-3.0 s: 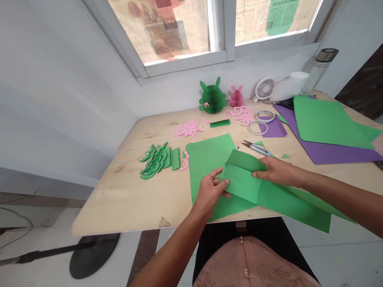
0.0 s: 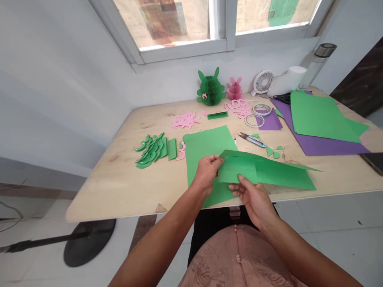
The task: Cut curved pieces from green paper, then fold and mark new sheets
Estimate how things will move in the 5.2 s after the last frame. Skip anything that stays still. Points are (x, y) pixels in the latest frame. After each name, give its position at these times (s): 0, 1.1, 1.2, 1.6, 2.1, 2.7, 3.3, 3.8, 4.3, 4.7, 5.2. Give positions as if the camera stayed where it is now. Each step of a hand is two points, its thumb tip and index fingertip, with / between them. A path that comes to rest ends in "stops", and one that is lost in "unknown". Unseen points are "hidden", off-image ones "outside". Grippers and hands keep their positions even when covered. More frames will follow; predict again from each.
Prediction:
long creased green paper sheet: (269, 171) (272, 168) (271, 165) (279, 155) (262, 168) (234, 176) (228, 153) (226, 133) (239, 178) (237, 170) (235, 166)
small green paper rectangle: (238, 170) (235, 177) (233, 176) (236, 179) (230, 182) (205, 186) (205, 161) (204, 141) (208, 183) stops
large flat green paper sheet: (208, 154) (208, 154) (208, 154) (208, 154) (208, 154) (208, 154) (215, 133) (217, 122) (217, 130) stops
left hand: (229, 159)/(226, 162) (231, 160)/(225, 163) (231, 158)/(225, 162) (227, 159)/(220, 161) (223, 168)/(220, 167) (200, 174)/(198, 171) (201, 150)/(198, 147) (201, 133)/(199, 135) (206, 170)/(204, 168) (205, 168)/(204, 165) (196, 168)/(194, 166)
right hand: (238, 175)/(238, 181) (236, 180)/(235, 196) (237, 182)/(235, 198) (236, 182)/(235, 200) (230, 185)/(230, 202) (236, 211)/(226, 209) (229, 191)/(225, 175) (232, 161)/(230, 150) (247, 206)/(234, 195) (220, 190)/(209, 182) (216, 191)/(209, 179)

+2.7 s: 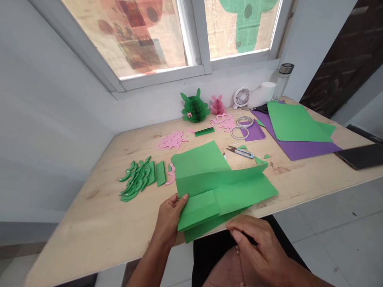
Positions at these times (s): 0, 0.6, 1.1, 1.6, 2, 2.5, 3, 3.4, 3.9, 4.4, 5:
long creased green paper sheet: (227, 194) (219, 170) (214, 149) (232, 196) (229, 188) (228, 183) (228, 182) (226, 183) (225, 186) (222, 187) (227, 183)
small green paper rectangle: (199, 210) (196, 181) (193, 160) (202, 206) (199, 205) (200, 204) (201, 205) (204, 208) stops
large flat green paper sheet: (199, 167) (202, 152) (203, 139) (205, 146) stops
left hand: (193, 197)/(190, 194) (190, 171)/(188, 168) (189, 153)/(187, 154) (198, 192)/(196, 189) (197, 190)/(196, 186) (188, 192)/(185, 189) (192, 216)/(194, 196) (196, 222)/(198, 200) stops
right hand: (233, 235)/(224, 234) (225, 210)/(219, 192) (224, 176)/(220, 165) (244, 226)/(229, 216) (215, 211)/(203, 204) (212, 212)/(203, 200) (209, 216)/(203, 201) (222, 212)/(214, 192) (261, 190)/(257, 170) (257, 187)/(251, 171) (268, 168)/(265, 160)

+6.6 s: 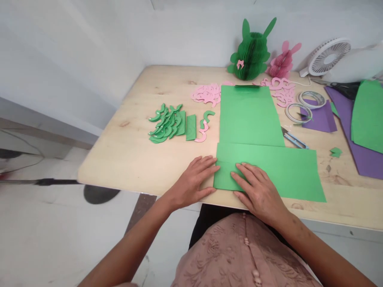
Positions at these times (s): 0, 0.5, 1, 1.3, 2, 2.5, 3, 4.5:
left hand: (214, 188)/(220, 169) (214, 188)/(219, 163) (214, 188)/(217, 160) (214, 188)/(217, 162) (214, 186)/(219, 172) stops

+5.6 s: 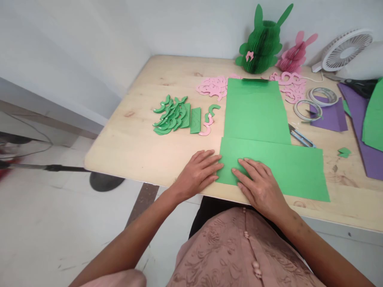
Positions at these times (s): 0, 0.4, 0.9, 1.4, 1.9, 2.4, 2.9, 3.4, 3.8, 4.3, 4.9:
left hand: (217, 177)/(223, 168) (216, 177)/(222, 167) (217, 177)/(222, 168) (230, 186)/(236, 172) (231, 181)/(236, 167) stops
right hand: (240, 183)/(233, 172) (240, 183)/(233, 172) (240, 183)/(233, 172) (240, 182)/(233, 172) (239, 182)/(233, 172) (253, 188)/(246, 175) (316, 161)/(312, 147) (300, 139)/(302, 141) (298, 138)/(302, 141) (318, 129)/(313, 134) (324, 144)/(318, 151)

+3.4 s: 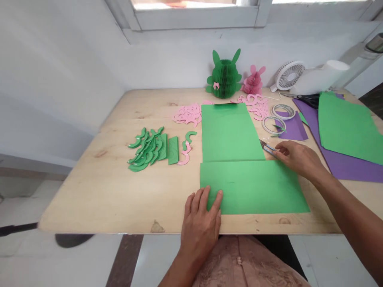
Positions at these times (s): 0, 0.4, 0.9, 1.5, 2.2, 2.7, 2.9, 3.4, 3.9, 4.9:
large flat green paper sheet: (230, 132) (230, 132) (230, 132) (230, 132) (230, 134) (215, 135) (211, 135) (212, 130) stops
white pen: hidden hidden hidden hidden hidden (251, 131) (251, 131) (246, 137) (259, 127) (223, 187)
right hand: (273, 152)/(276, 152) (271, 151)/(276, 153) (285, 141)/(283, 145) (294, 153)/(291, 160) (266, 150)/(259, 143) (249, 152)/(241, 143) (244, 152)/(235, 147) (251, 133)/(249, 136) (263, 125)/(266, 131) (214, 186)/(213, 186)

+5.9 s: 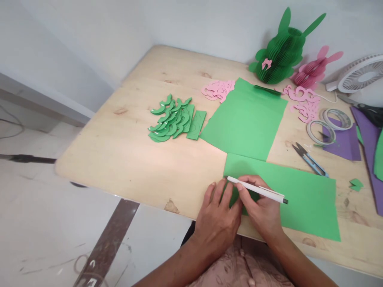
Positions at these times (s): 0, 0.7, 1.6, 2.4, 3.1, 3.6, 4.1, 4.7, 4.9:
white pen: (256, 189) (256, 190) (263, 193) (268, 195) (276, 198) (281, 201) (282, 201) (287, 204) (290, 206)
left hand: (238, 208)/(242, 192) (238, 209)/(241, 192) (237, 208)/(244, 193) (237, 210)/(244, 192) (238, 210)/(245, 193) (238, 210)/(245, 193) (237, 210)/(251, 195) stops
right hand: (239, 185)/(238, 184) (239, 185)/(238, 184) (245, 187)/(244, 186) (249, 189)/(247, 187) (256, 191)/(255, 190) (261, 192)/(259, 191) (262, 193)/(259, 192) (267, 195)/(264, 193) (270, 195)/(267, 194)

